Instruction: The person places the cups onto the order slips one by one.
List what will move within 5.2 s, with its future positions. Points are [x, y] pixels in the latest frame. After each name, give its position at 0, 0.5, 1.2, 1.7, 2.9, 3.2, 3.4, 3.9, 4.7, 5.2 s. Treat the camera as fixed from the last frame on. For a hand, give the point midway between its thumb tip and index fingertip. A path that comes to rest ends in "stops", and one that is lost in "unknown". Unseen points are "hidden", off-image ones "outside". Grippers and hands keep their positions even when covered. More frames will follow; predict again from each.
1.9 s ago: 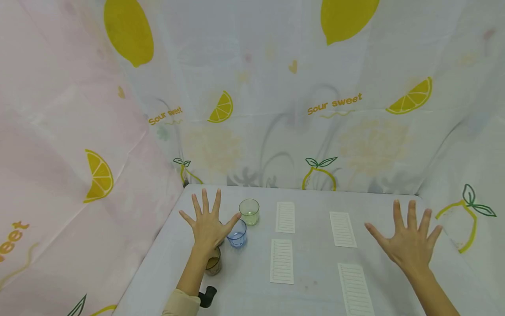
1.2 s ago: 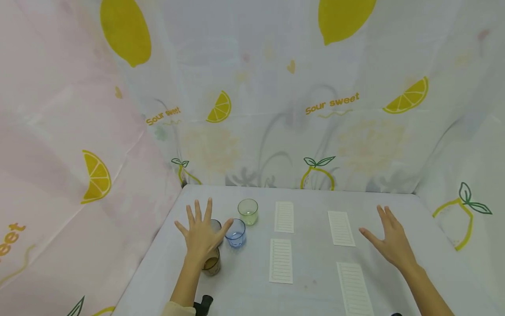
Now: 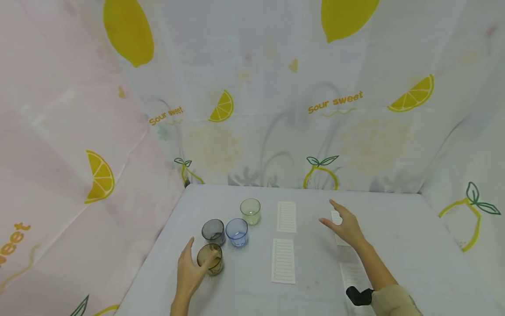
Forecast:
amber glass cup: [211, 260] [211, 259] [210, 259] [210, 259] [208, 244] [219, 236] [228, 230] [246, 217] [269, 212] [278, 211]
left hand: [199, 246] [203, 255] [205, 261] [204, 261] [202, 248] [214, 240] [221, 234] [239, 220] [263, 215] [272, 213]
right hand: [323, 211] [309, 212] [293, 213] [289, 216] [290, 221] stops

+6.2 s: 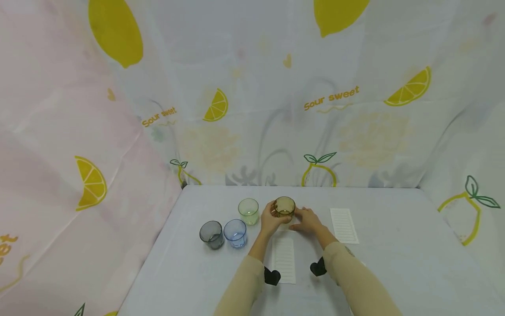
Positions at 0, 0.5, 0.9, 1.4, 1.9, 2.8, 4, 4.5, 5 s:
left hand: [279, 209] [281, 209] [281, 212] [281, 217] [281, 219] [271, 228] [194, 245] [186, 245] [191, 244]
right hand: [288, 219] [287, 219] [285, 218] [288, 220] [288, 221] [288, 222] [333, 216] [351, 224] [350, 227]

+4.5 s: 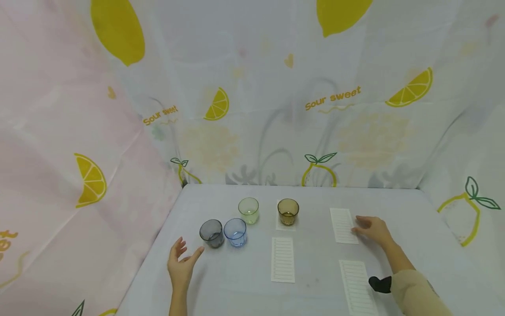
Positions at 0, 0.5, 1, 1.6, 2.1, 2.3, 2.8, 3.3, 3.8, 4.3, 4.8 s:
gray glass cup: [211, 233] [211, 233] [211, 233] [211, 233] [211, 233] [211, 233] [211, 233] [211, 232] [211, 232] [210, 230] [208, 219]
left hand: [186, 243] [191, 243] [193, 242] [196, 241] [199, 241] [200, 240] [202, 238] [204, 235] [205, 233] [203, 231] [201, 220]

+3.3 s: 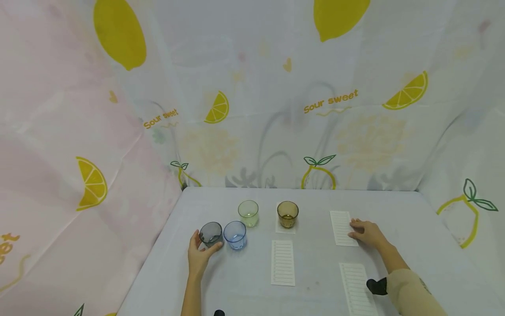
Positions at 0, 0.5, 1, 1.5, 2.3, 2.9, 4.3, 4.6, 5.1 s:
gray glass cup: [211, 234] [211, 234] [209, 232] [208, 221] [222, 210] [244, 203] [293, 199] [302, 201] [318, 202]
left hand: [203, 238] [204, 235] [203, 233] [201, 222] [215, 210] [238, 203] [288, 198] [297, 200] [312, 201]

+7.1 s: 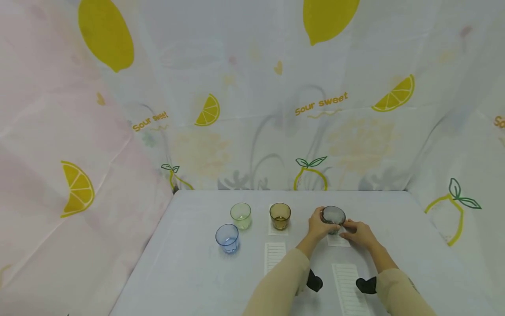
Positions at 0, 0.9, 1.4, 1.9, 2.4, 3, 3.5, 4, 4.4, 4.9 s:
left hand: [329, 217] [330, 218] [320, 229] [303, 229] [259, 226] [212, 236] [214, 241] [220, 240] stops
right hand: [339, 231] [339, 231] [339, 232] [339, 231] [348, 234] [339, 246] [303, 267] [292, 274] [290, 273] [284, 276]

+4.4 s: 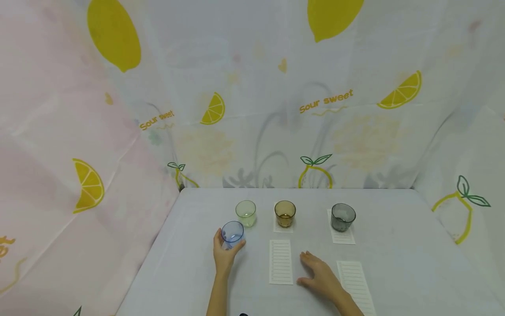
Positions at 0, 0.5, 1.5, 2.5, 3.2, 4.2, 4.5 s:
blue glass cup: [233, 233] [233, 234] [233, 235] [234, 235] [234, 235] [242, 237] [249, 240]
left hand: [227, 236] [227, 238] [227, 239] [227, 239] [228, 238] [238, 239] [245, 243]
right hand: [295, 270] [289, 273] [284, 271] [285, 266] [285, 266] unknown

